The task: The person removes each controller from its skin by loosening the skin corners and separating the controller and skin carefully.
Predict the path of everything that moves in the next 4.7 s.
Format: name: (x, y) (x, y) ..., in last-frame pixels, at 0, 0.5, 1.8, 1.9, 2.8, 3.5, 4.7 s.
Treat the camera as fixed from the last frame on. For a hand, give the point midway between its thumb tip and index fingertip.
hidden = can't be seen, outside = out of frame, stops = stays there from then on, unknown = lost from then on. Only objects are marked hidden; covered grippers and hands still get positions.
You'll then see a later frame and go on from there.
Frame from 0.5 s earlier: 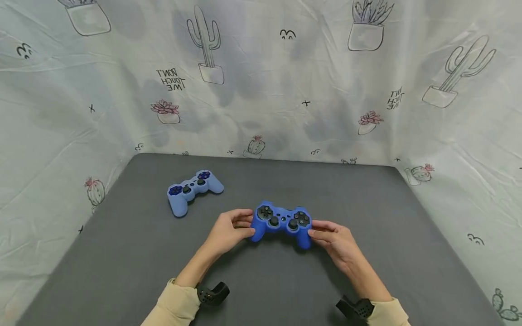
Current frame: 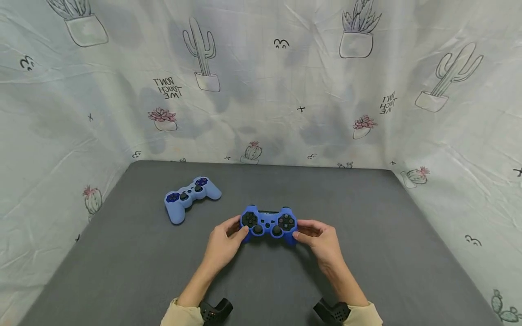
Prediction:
left hand: (242, 222) (240, 222) (239, 222) (240, 221) (254, 213) (267, 221) (268, 224)
right hand: (293, 230) (290, 230) (289, 226) (289, 226) (282, 215) (279, 215) (271, 223)

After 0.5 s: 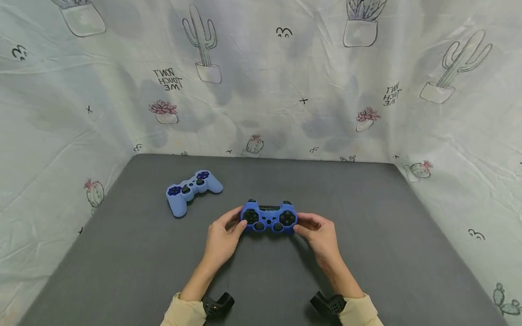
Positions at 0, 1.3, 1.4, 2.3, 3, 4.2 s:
left hand: (242, 216) (241, 215) (242, 214) (256, 206) (269, 214) (270, 217)
right hand: (292, 223) (291, 219) (291, 219) (285, 208) (281, 208) (274, 216)

